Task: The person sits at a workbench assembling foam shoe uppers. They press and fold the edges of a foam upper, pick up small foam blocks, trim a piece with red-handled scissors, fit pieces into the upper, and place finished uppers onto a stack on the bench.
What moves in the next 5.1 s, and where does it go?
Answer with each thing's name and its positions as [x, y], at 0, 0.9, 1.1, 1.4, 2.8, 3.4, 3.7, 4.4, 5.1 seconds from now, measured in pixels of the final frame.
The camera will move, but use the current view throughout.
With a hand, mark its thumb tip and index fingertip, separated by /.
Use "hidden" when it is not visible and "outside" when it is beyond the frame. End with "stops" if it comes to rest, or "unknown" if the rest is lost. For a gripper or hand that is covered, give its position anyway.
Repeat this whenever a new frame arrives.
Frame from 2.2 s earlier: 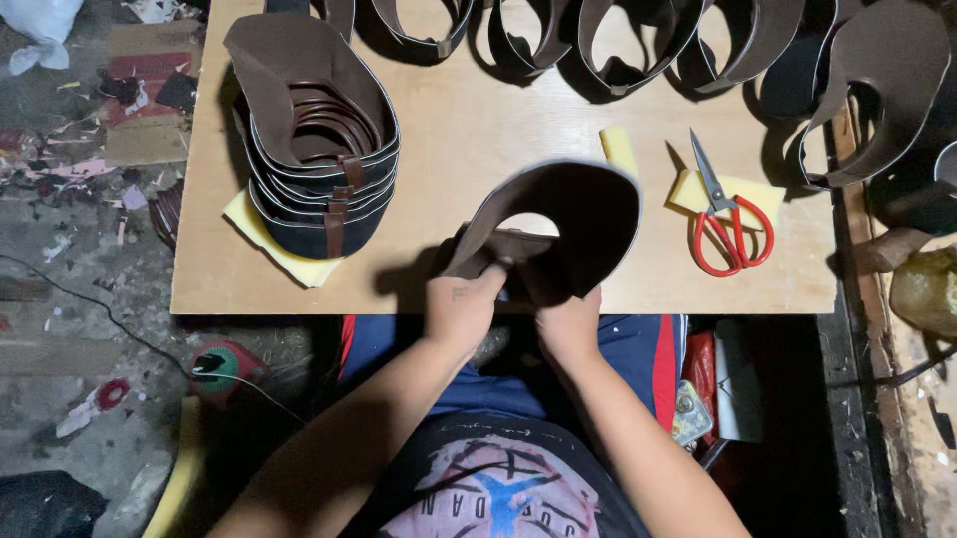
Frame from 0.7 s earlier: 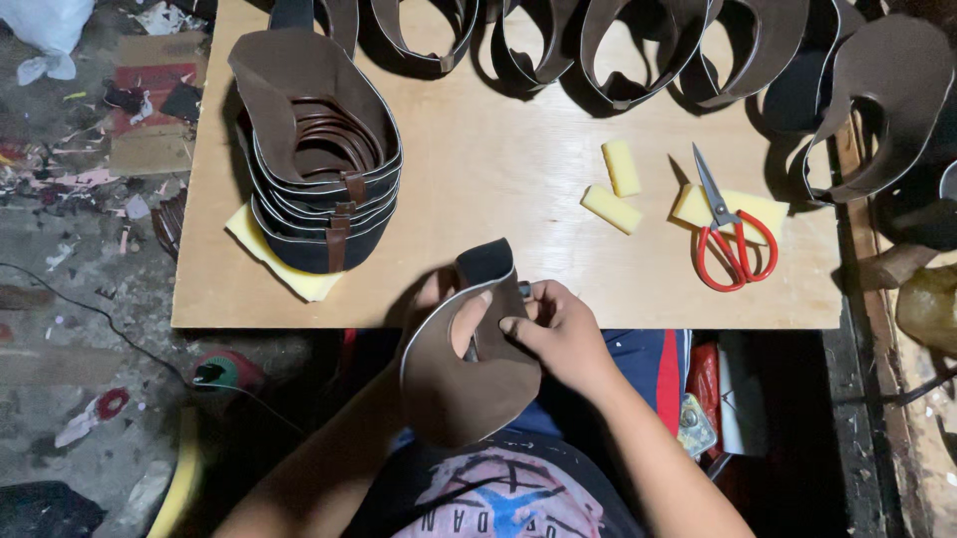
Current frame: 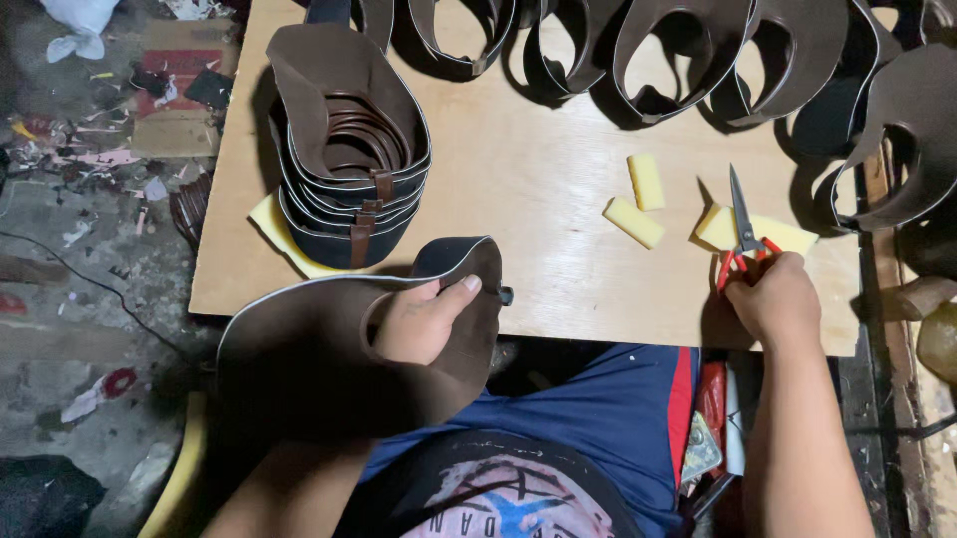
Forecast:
black and brown shoe upper: [366, 359] [468, 321] [464, 325] [459, 334] [506, 414] [500, 420] [501, 420] [501, 447] [491, 448]
red-handled scissors: [749, 250] [584, 381] [584, 385] [583, 384] [684, 251] stops
left hand: [472, 284]/[487, 291] [480, 284]/[486, 278] [485, 288]/[490, 285] [488, 299]/[488, 296] [488, 318]/[493, 312] [488, 326]/[493, 315] [490, 329]/[492, 315] [499, 328]/[503, 324] [502, 339]/[504, 326]
right hand: [734, 276]/[772, 267] [587, 412]/[581, 397] [587, 416]/[582, 396] [586, 415]/[593, 410] [540, 344]/[546, 313] [520, 340]/[533, 328] [515, 343]/[530, 332] [518, 339]/[528, 328] [523, 335]/[539, 329]

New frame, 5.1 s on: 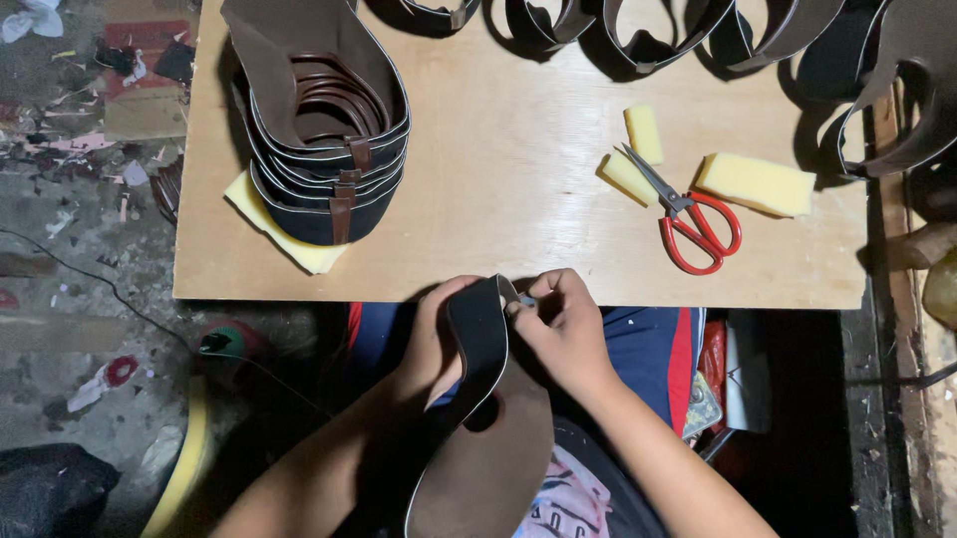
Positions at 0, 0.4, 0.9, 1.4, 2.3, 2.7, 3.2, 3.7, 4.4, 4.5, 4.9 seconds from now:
black and brown shoe upper: [490, 418] [489, 406] [476, 429] [478, 381] [632, 190] [624, 235] [644, 232] [605, 248] [512, 393] [512, 390] [492, 375]
left hand: [496, 310]/[498, 296] [495, 315]/[493, 300] [499, 303]/[505, 300] [496, 298]/[497, 270] [524, 238]/[524, 219] [527, 251]/[537, 235] [516, 259]/[508, 204] [511, 300]/[504, 231] [508, 286]/[510, 254] [500, 280]/[505, 247] [477, 264]/[478, 229]
right hand: [518, 305]/[535, 298] [517, 330]/[530, 309] [519, 313]/[527, 302] [532, 304]/[525, 303] [559, 252]/[565, 240] [558, 253]/[563, 237] [562, 256]/[560, 242] [582, 247]/[583, 235] [529, 272]/[538, 261] [528, 268]/[540, 254] [525, 292]/[536, 278]

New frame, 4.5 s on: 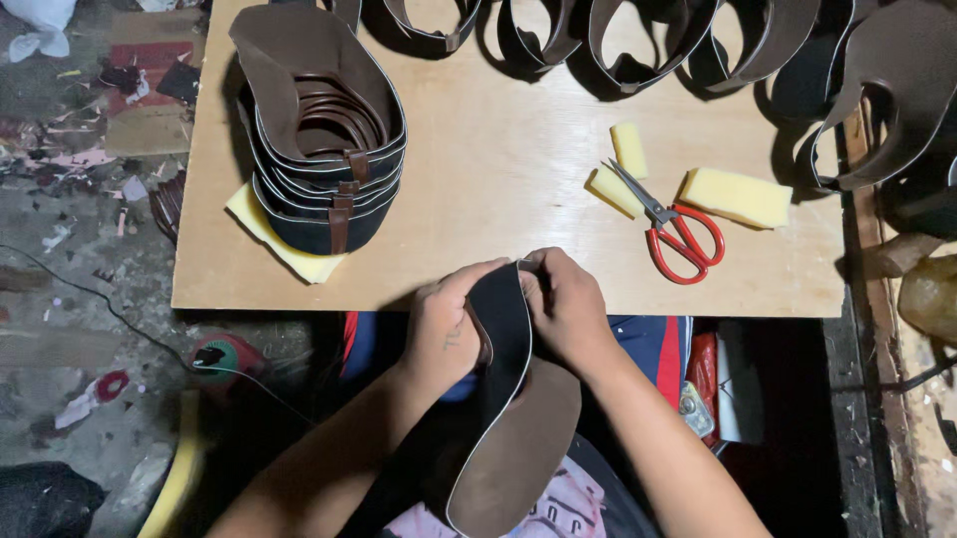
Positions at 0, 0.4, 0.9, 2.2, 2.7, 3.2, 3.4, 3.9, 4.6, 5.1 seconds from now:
black and brown shoe upper: [505, 396] [485, 381] [477, 401] [475, 390] [444, 406] [483, 286] [500, 294] [505, 312] [476, 396] [440, 412]
left hand: [493, 288]/[498, 256] [470, 271]/[472, 238] [486, 296]/[491, 282] [486, 307]/[485, 292] [496, 313]/[500, 303] [501, 315]/[511, 299] [499, 338]/[510, 319] [511, 335]/[516, 310] [500, 324]/[504, 312] [482, 306]/[482, 292]
right hand: [521, 278]/[532, 264] [518, 301]/[528, 287] [515, 308]/[523, 295] [517, 321]/[511, 315] [515, 324]/[511, 315] [533, 303]/[527, 297] [537, 305]/[529, 299] [538, 303]/[528, 300] [518, 321]/[525, 302] [512, 316]/[519, 296]

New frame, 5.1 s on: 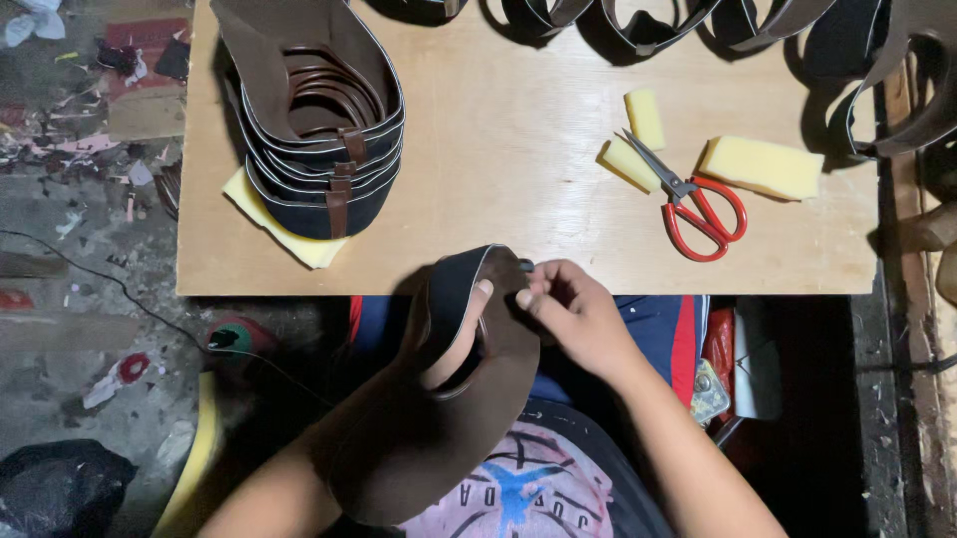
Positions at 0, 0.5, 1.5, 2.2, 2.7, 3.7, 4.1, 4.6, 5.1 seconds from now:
black and brown shoe upper: [449, 396] [482, 384] [619, 176] [604, 187] [552, 204] [557, 223] [553, 245] [531, 235] [527, 239]
left hand: [489, 289]/[489, 274] [489, 285]/[499, 259] [547, 329]/[556, 292] [542, 314]/[531, 264] [517, 295]/[533, 294] [533, 311]/[541, 296] [523, 299]/[527, 295] [547, 321]/[560, 299] [548, 326]/[560, 302]
right hand: [521, 298]/[528, 277] [551, 289]/[550, 274] [627, 292]/[594, 253] [641, 297]/[616, 261] [632, 314]/[593, 295] [562, 306]/[565, 272] [583, 296]/[577, 255] [580, 297]/[576, 276] [576, 294]/[575, 288]

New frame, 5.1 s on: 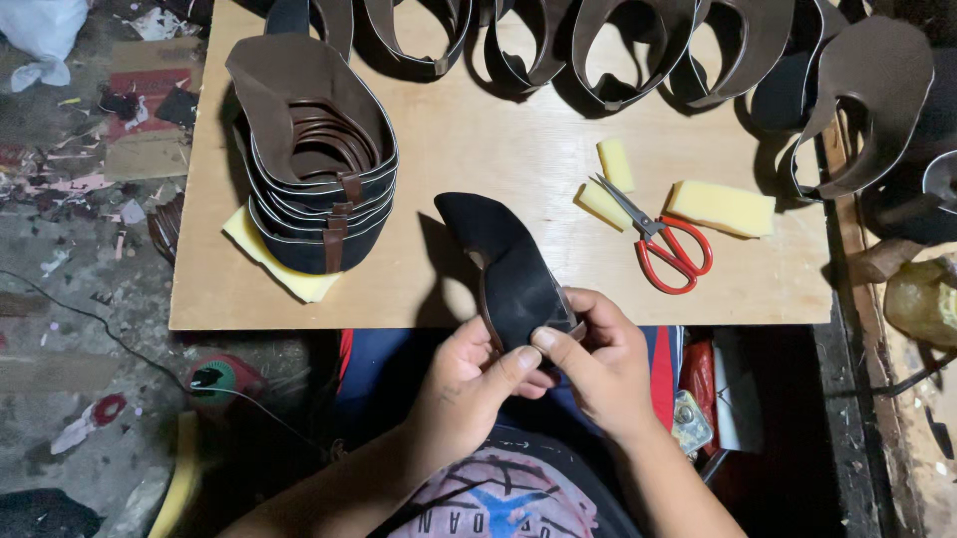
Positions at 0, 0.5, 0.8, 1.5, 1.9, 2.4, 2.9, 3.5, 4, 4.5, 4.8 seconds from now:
black and brown shoe upper: [511, 272] [504, 272] [510, 295] [491, 291] [482, 295] [488, 303] [492, 299] [490, 305] [501, 307] [506, 300] [509, 294]
left hand: [532, 354]/[544, 331] [531, 359]/[543, 336] [548, 377]/[554, 361] [499, 325]/[522, 322] [511, 342]/[531, 337] [510, 340]/[534, 332] [513, 337]/[534, 331] [513, 339]/[536, 334] [506, 340]/[531, 324] [543, 373]/[548, 328] [529, 366]/[543, 320]
right hand: [558, 324]/[557, 319] [559, 330]/[557, 323] [573, 305]/[561, 330] [553, 341]/[547, 310] [544, 334]/[557, 322] [562, 319]/[565, 298] [551, 319]/[548, 287] [549, 308]/[547, 280] [573, 301]/[559, 279] [559, 311]/[550, 341] [588, 316]/[551, 322]

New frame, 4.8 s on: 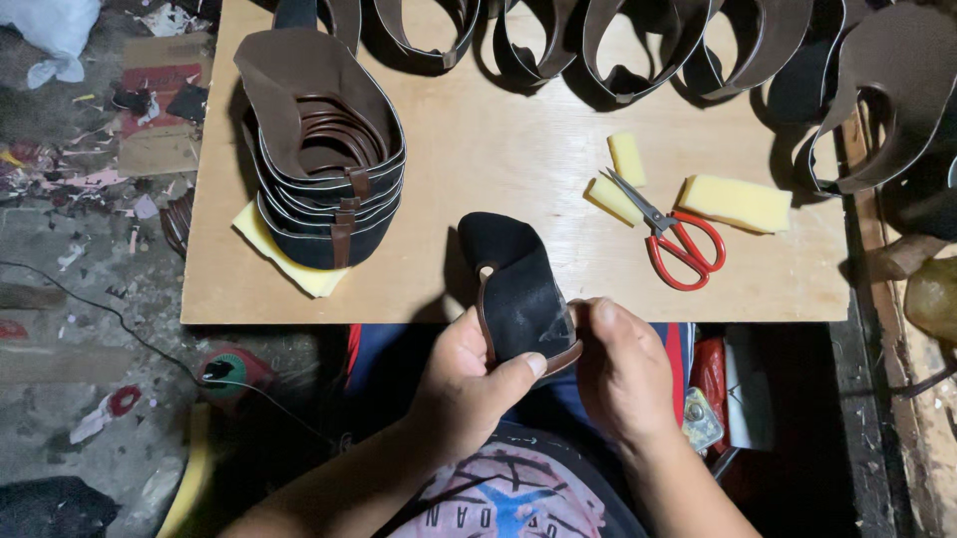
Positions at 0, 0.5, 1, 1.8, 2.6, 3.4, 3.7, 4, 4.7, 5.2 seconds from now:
black and brown shoe upper: [517, 290] [500, 279] [448, 276] [504, 281] [480, 289] [501, 292] [495, 291] [509, 306] [518, 303] [596, 271]
left hand: [537, 363]/[551, 316] [536, 356]/[543, 307] [537, 388]/[531, 350] [512, 333]/[532, 312] [527, 351]/[541, 338] [529, 341]/[542, 324] [513, 336]/[529, 318] [531, 342]/[546, 322] [524, 343]/[547, 318] [506, 323]/[519, 329]
right hand: [597, 313]/[560, 318] [586, 336]/[607, 295] [559, 351]/[592, 327] [563, 337]/[557, 316] [559, 328]/[565, 317] [556, 318]/[555, 292] [554, 333]/[549, 307] [573, 287]/[556, 306] [611, 292]/[577, 311] [623, 316]/[612, 268]

